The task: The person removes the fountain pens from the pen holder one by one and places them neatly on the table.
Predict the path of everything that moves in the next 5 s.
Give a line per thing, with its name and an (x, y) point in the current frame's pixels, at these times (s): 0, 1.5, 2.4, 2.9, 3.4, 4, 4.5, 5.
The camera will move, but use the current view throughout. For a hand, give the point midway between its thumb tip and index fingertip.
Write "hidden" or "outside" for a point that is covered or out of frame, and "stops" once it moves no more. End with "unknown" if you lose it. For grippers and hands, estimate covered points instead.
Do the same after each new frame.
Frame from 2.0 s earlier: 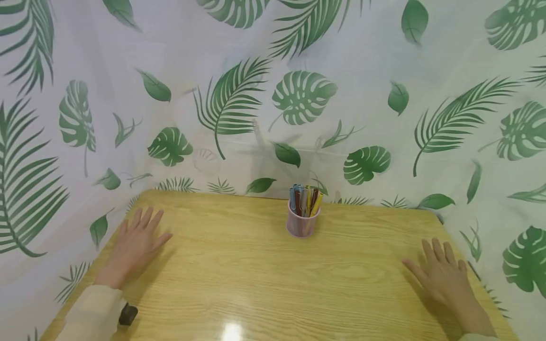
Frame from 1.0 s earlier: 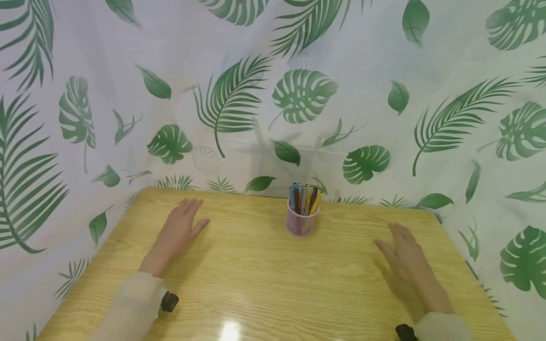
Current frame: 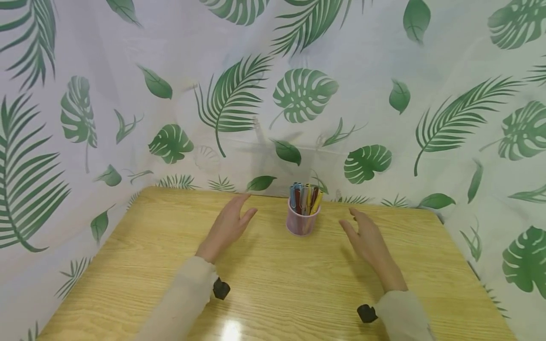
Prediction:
pink pen holder: (302, 219) (302, 219) (302, 220) (301, 224) (299, 232) (295, 241) (290, 250) (283, 257)
yellow fountain pen: (316, 205) (316, 205) (315, 206) (315, 210) (315, 217) (311, 225) (305, 234) (298, 241)
dark red fountain pen: (312, 201) (312, 201) (313, 201) (314, 205) (312, 213) (308, 221) (302, 228) (296, 235)
left hand: (264, 198) (297, 196) (300, 197) (300, 201) (298, 206) (294, 214) (290, 220) (282, 227)
right hand: (348, 209) (324, 199) (321, 201) (322, 206) (320, 213) (316, 221) (311, 228) (304, 235)

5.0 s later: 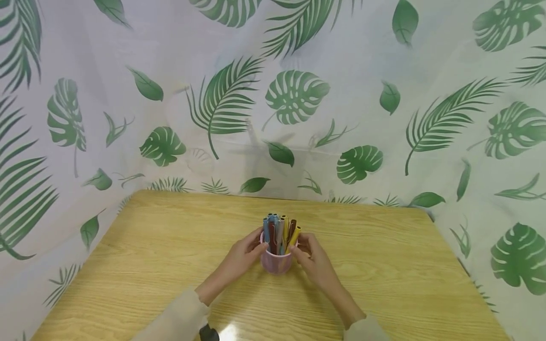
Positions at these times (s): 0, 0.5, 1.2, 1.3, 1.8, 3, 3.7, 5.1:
pink pen holder: (277, 259) (270, 267) (260, 277) stops
yellow fountain pen: (293, 242) (285, 250) (275, 259) (275, 260) (272, 260) (272, 261) (275, 255) (301, 237)
dark red fountain pen: (290, 236) (282, 243) (273, 252) (272, 253) stops
yellow fountain pen: hidden hidden (268, 249) (267, 249) (265, 248) (261, 237) stops
left hand: (276, 228) (268, 236) (260, 244) unknown
right hand: (298, 235) (291, 243) (282, 251) (281, 252) (279, 253) (282, 244) (290, 236) (317, 221)

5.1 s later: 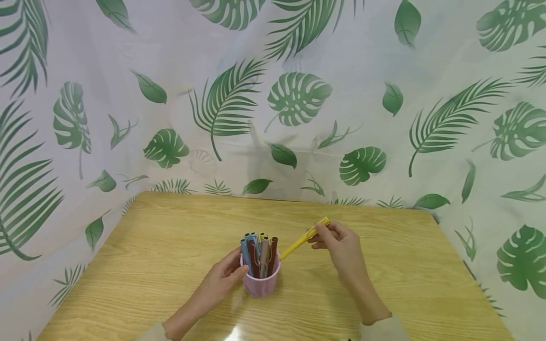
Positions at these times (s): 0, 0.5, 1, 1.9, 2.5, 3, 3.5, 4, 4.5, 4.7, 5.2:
yellow fountain pen: (304, 239) (316, 235) (319, 238) (305, 258) (297, 273) (296, 279) (293, 283) (289, 286) stops
right hand: (320, 222) (330, 218) (331, 220) (314, 237) (306, 249) (303, 255) (300, 257) (303, 257) (299, 254) (297, 251) (292, 244)

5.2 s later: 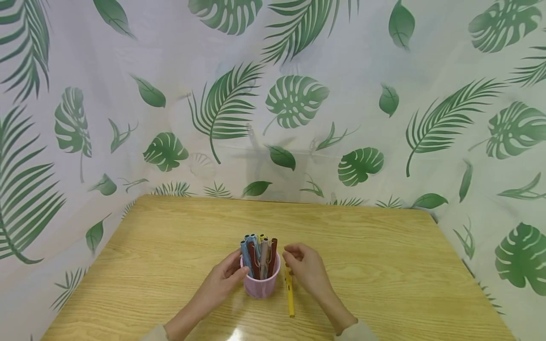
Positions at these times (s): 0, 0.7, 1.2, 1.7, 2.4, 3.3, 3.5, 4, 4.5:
dark red fountain pen: (272, 259) (272, 259) (271, 260) (272, 261) (274, 259) (281, 254) (284, 251) (292, 247) (307, 241)
right hand: (291, 245) (280, 242) (277, 242) (277, 243) (283, 239) (295, 234) (299, 234) (309, 230) (321, 225)

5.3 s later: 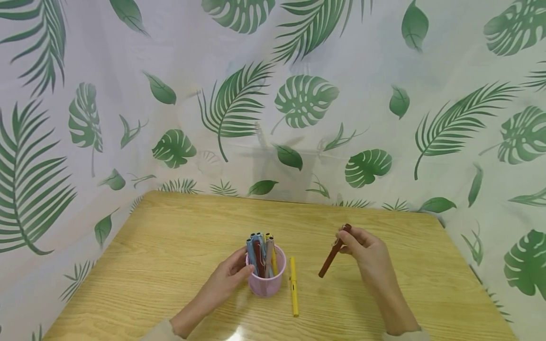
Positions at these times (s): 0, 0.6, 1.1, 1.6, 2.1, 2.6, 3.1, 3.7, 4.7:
dark red fountain pen: (334, 251) (332, 258) (323, 269) (317, 275) (312, 281) (308, 283) (306, 284) stops
right hand: (340, 227) (337, 233) (327, 241) (322, 246) (318, 251) (313, 252) (309, 254) (308, 253) (302, 244)

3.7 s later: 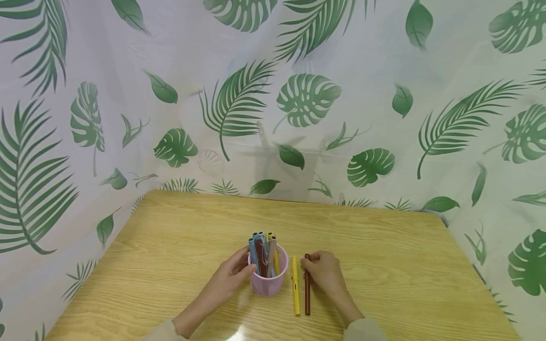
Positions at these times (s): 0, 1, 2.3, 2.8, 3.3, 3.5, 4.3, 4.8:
yellow fountain pen: (276, 256) (276, 256) (276, 256) (273, 255) (277, 254) (277, 252) (282, 249) (288, 246)
right hand: (310, 253) (304, 244) (281, 235) (277, 235) (282, 235) (284, 235) (292, 232) (302, 227)

